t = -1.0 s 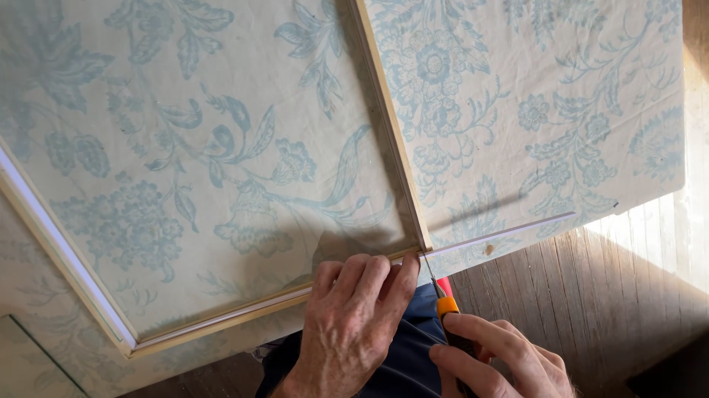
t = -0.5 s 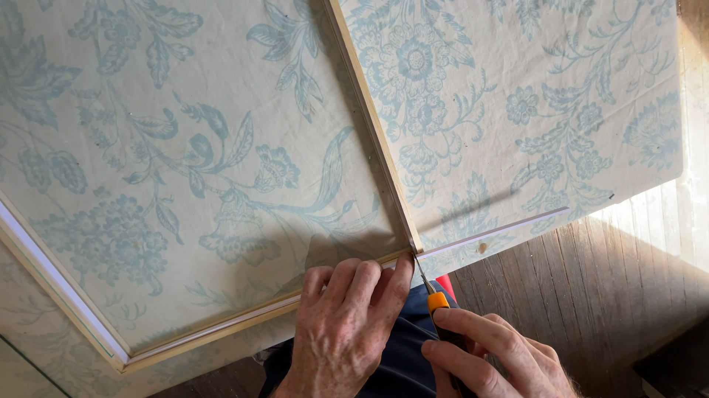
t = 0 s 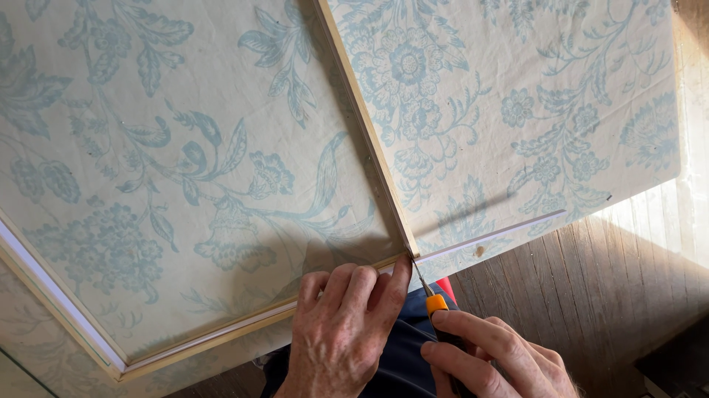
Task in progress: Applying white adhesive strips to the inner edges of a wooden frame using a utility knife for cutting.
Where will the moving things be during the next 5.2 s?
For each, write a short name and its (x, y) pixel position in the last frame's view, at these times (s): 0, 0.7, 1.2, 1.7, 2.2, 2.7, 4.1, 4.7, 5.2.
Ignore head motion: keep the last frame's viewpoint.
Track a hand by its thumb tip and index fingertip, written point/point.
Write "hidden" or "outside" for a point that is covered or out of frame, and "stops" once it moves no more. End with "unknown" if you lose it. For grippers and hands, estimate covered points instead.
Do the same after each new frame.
orange and black utility knife: (441, 316) (441, 314) (443, 317) (445, 322) (658, 343) (538, 304) (505, 295) (505, 293) (503, 298)
long white adhesive strip: (284, 307) (261, 312) (262, 312) (263, 322) (406, 357) (399, 325) (394, 327) (400, 337) (395, 336)
left hand: (382, 280)/(406, 258) (373, 275)/(395, 256) (374, 277)/(395, 257) (378, 278)/(390, 269) (490, 314)/(496, 295) (474, 265)/(480, 255) (478, 273)/(481, 260) (484, 276)/(494, 261) (472, 237)/(490, 242)
right hand: (429, 354)/(428, 345) (436, 347)/(429, 340) (434, 346)/(432, 343) (438, 348)/(438, 347) outside/(704, 352) (539, 339)/(551, 313) (507, 335)/(511, 299) (509, 359)/(509, 293) (529, 351)/(505, 296)

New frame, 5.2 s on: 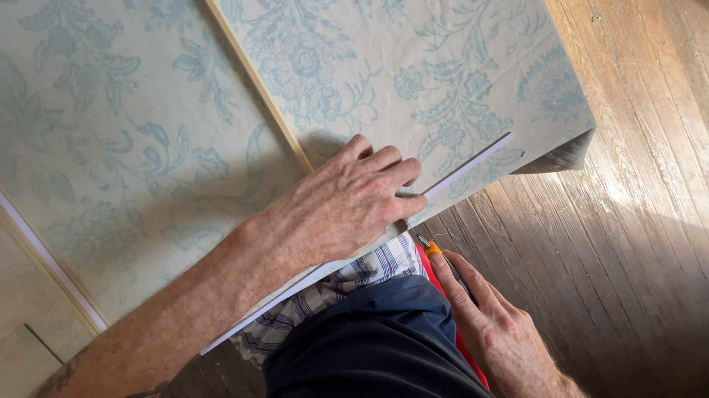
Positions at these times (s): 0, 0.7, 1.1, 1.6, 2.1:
orange and black utility knife: (442, 262) (444, 261) (441, 253) (470, 285) (501, 227)
long white adhesive strip: (305, 282) (300, 275) (305, 270) (278, 298) (247, 328)
short white strip offcut: (463, 170) (462, 164) (464, 161) (472, 161) (140, 58)
left hand: (388, 200)/(408, 204) (388, 205)/(400, 201) (392, 201)/(404, 200) (417, 201)/(411, 199) (111, 153)/(104, 134)
right hand: (478, 314)/(436, 257) (469, 315)/(438, 254) (452, 304)/(441, 247) (450, 300)/(466, 273) (469, 236)/(484, 208)

